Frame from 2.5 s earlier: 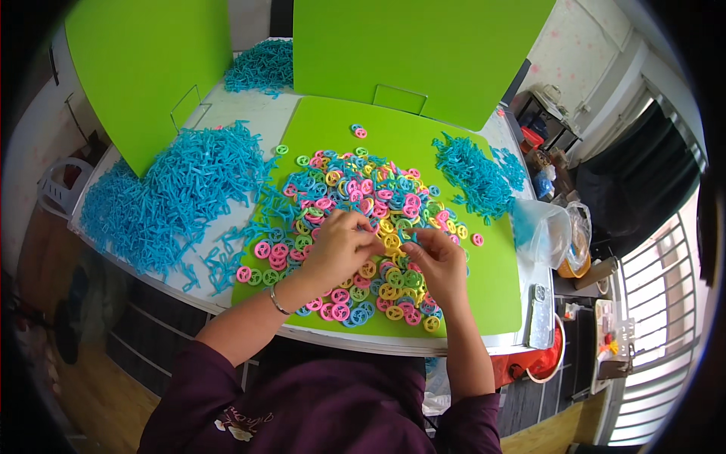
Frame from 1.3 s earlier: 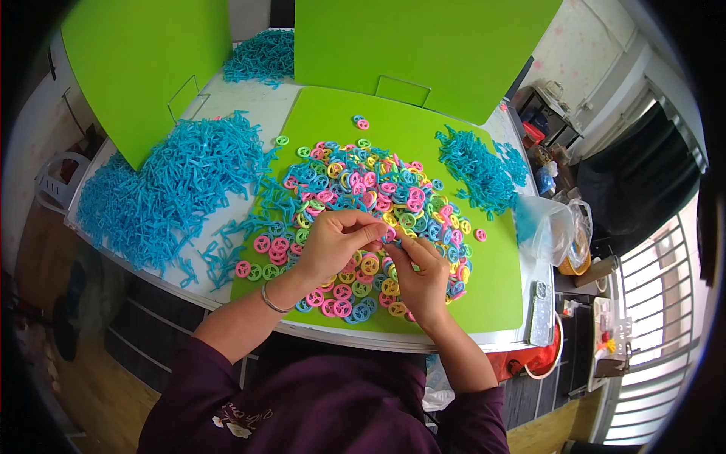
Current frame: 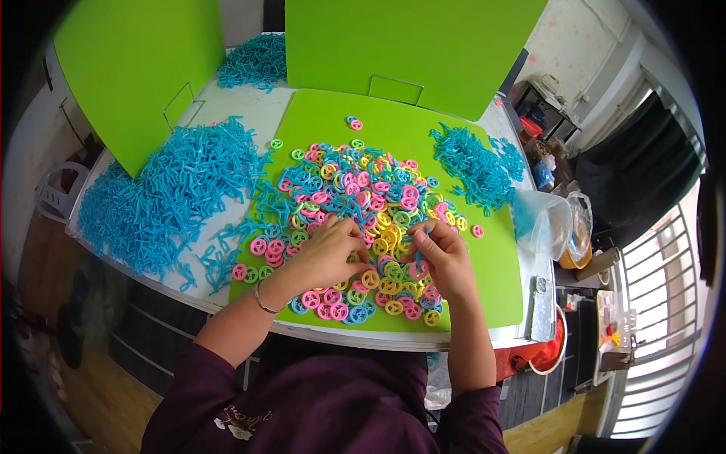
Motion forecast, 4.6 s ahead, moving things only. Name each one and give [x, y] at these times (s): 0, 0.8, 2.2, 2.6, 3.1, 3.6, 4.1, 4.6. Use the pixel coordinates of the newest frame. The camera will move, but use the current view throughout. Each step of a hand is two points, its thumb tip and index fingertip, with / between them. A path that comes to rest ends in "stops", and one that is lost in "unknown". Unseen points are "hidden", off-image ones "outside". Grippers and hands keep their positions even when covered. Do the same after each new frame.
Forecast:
blue plastic clip: [416, 252] [407, 250] [395, 258] [401, 254] [448, 372] hidden hidden hidden
pink plastic wheel: [417, 270] [409, 274] [393, 276] [399, 274] hidden hidden hidden hidden
pink plastic wheel: hidden [370, 274] [385, 243] [386, 243] hidden hidden hidden hidden
blue plastic clip: hidden hidden hidden hidden hidden hidden [404, 223] [394, 234]
left hand: [363, 264]/[362, 258] [371, 278]/[372, 265] [380, 239]/[378, 240] [371, 220]/[366, 222] [323, 226]/[318, 204] [353, 228]/[352, 205] [361, 259]/[366, 249] [371, 230]/[372, 223]
right hand: [416, 235]/[410, 234] [400, 242]/[400, 241] [396, 237]/[397, 242] [407, 238]/[399, 241] [458, 383]/[455, 370] [409, 281]/[411, 252] [408, 231]/[404, 224] [391, 242]/[389, 230]

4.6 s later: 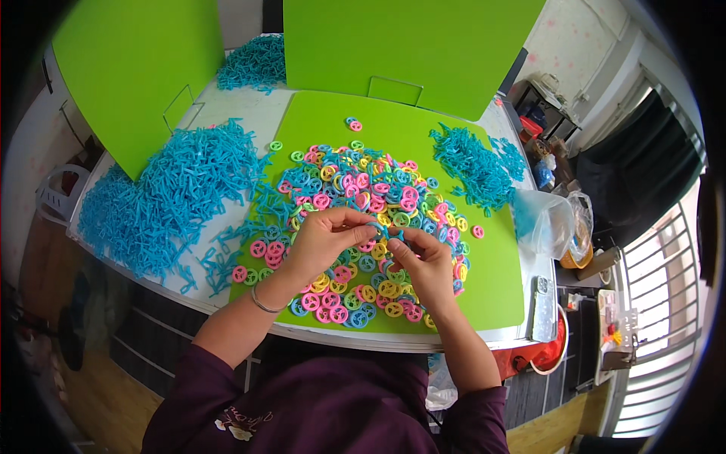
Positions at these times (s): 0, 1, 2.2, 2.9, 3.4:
blue plastic clip: [394, 235] [392, 240] [413, 252] [386, 259] [387, 254]
blue plastic wheel: [375, 229] [381, 232] [412, 272] [385, 277] [384, 272]
left hand: [370, 231]/[372, 224] [369, 233]/[372, 228] [366, 265]/[366, 249] [374, 234]/[373, 244] [373, 230]/[373, 240]
right hand: [391, 243]/[389, 232] [388, 248]/[391, 230] [418, 243]/[413, 235] [386, 248]/[382, 244] [392, 240]/[389, 242]

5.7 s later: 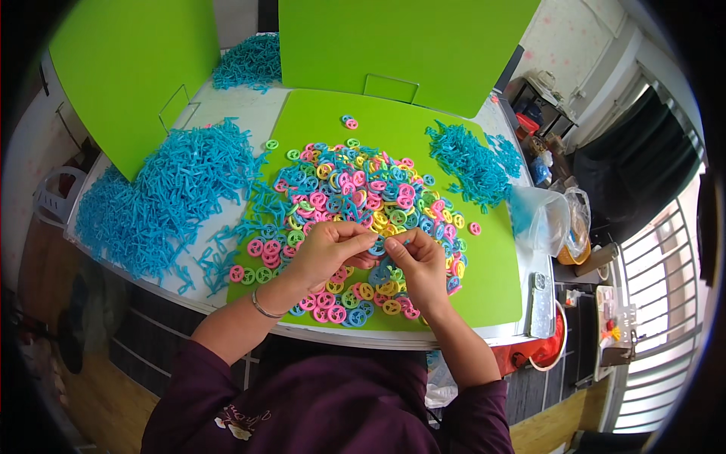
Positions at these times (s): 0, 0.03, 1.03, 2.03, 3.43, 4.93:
blue plastic clip: [385, 259] [385, 259] [400, 251] [394, 236] hidden hidden
blue plastic wheel: [380, 276] [380, 276] [403, 270] hidden hidden hidden
left hand: [372, 236]/[377, 242] [371, 235]/[377, 240] [375, 236]/[381, 230] [377, 239]/[380, 233] outside [342, 331]/[341, 319]
right hand: [387, 241]/[388, 244] [388, 240]/[389, 243] [403, 231]/[398, 229] [386, 245]/[392, 224] [357, 261]/[368, 258] [398, 250]/[401, 244]

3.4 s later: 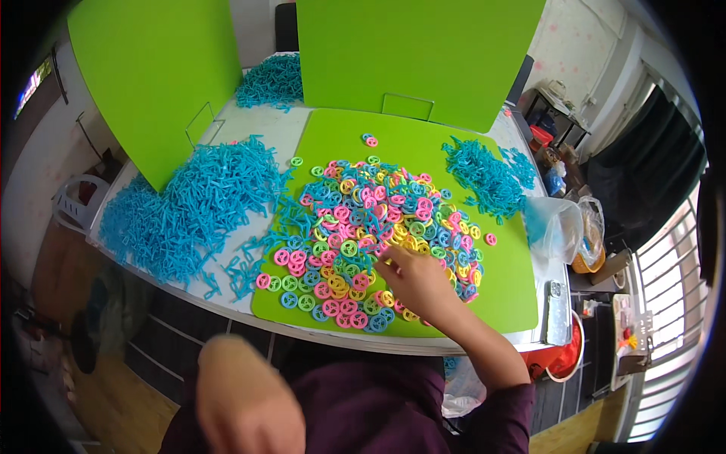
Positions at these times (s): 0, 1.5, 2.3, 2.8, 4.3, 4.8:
blue plastic clip: hidden [419, 256] [415, 265] [404, 282] [383, 282] [436, 281]
pink plastic wheel: hidden [354, 334] [362, 279] [385, 278] [379, 265] [396, 288]
left hand: outside [360, 337]/[360, 325] [368, 284]/[366, 276] [380, 274]/[388, 266] [365, 263]/[373, 250] [392, 304]/[396, 289]
right hand: [376, 270]/[386, 267] [414, 259]/[417, 253] [412, 272]/[408, 261] [401, 289]/[400, 276] [399, 308]/[407, 268] [439, 281]/[437, 276]

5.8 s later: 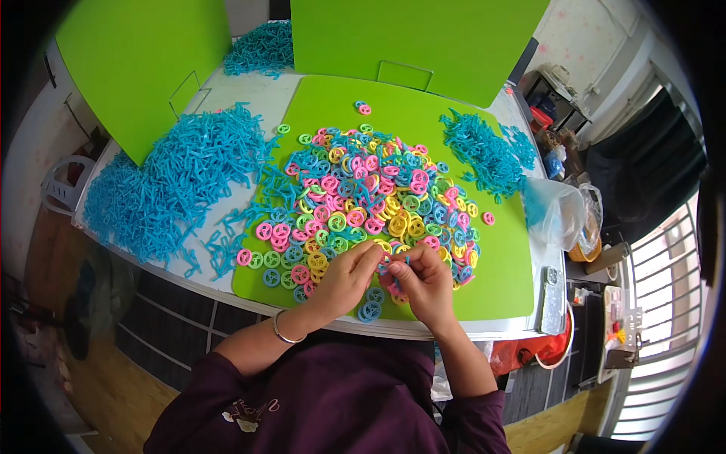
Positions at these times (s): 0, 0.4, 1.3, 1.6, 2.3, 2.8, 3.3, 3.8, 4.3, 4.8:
blue plastic clip: [396, 267] [398, 270] [466, 287] [485, 368] hidden hidden hidden hidden hidden hidden
pink plastic wheel: [398, 289] [396, 286] [460, 302] hidden hidden hidden hidden hidden hidden hidden
pink plastic wheel: [383, 264] [385, 262] [456, 283] [475, 364] hidden hidden hidden hidden hidden hidden
blue plastic clip: hidden hidden hidden hidden hidden [405, 238] [399, 245] [410, 221] [394, 224] [386, 236]
pink plastic wheel: hidden hidden hidden hidden [313, 277] [320, 271] [347, 255] [375, 222] [381, 227] [379, 229]
left hand: [378, 251]/[378, 267] [377, 251]/[382, 265] [347, 256]/[339, 259] [312, 313]/[313, 287] [322, 286]/[318, 267] [322, 278]/[314, 261] [348, 256]/[344, 249] [376, 226]/[378, 223] [374, 229]/[378, 225] [374, 232]/[375, 233]
right hand: [393, 264]/[394, 261] [399, 257]/[402, 255] [470, 277]/[470, 278] [483, 374]/[482, 358] [357, 232]/[363, 224] [405, 254]/[403, 218] [400, 258]/[395, 237] [403, 230]/[408, 216] [399, 235]/[397, 221] [390, 247]/[388, 234]

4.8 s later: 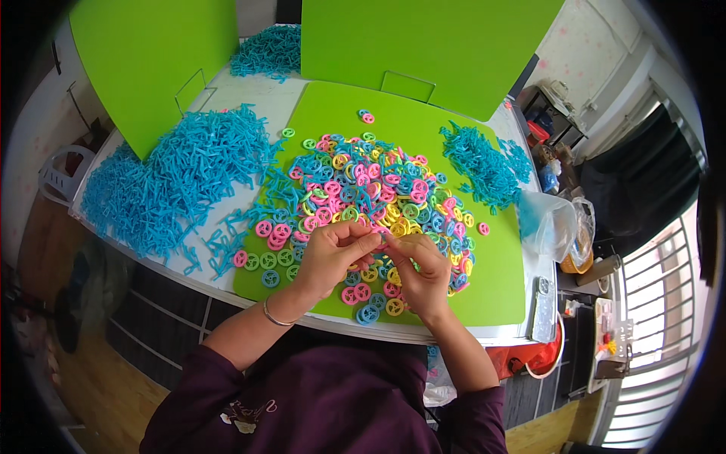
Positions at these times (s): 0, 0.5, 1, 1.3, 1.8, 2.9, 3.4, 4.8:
blue plastic clip: [386, 242] [388, 244] [390, 246] [383, 251] [429, 235] [397, 249] [390, 252] hidden
pink plastic wheel: hidden hidden hidden hidden [328, 259] [381, 245] [380, 245] hidden
blue plastic wheel: [307, 301] [307, 301] [307, 301] [307, 301] [307, 301] hidden hidden [321, 275]
left hand: [374, 237]/[375, 239] [371, 238]/[378, 233] [379, 242]/[383, 228] [369, 234]/[375, 234] [331, 268]/[327, 255] [373, 245]/[377, 233] [371, 241]/[376, 234] [322, 282]/[318, 266]
right hand: [389, 252]/[389, 240] [397, 258]/[387, 246] [395, 257]/[407, 243] [391, 280]/[383, 253] [424, 244]/[425, 233] [390, 257]/[389, 245] [387, 260]/[388, 244] [393, 236]/[399, 230]

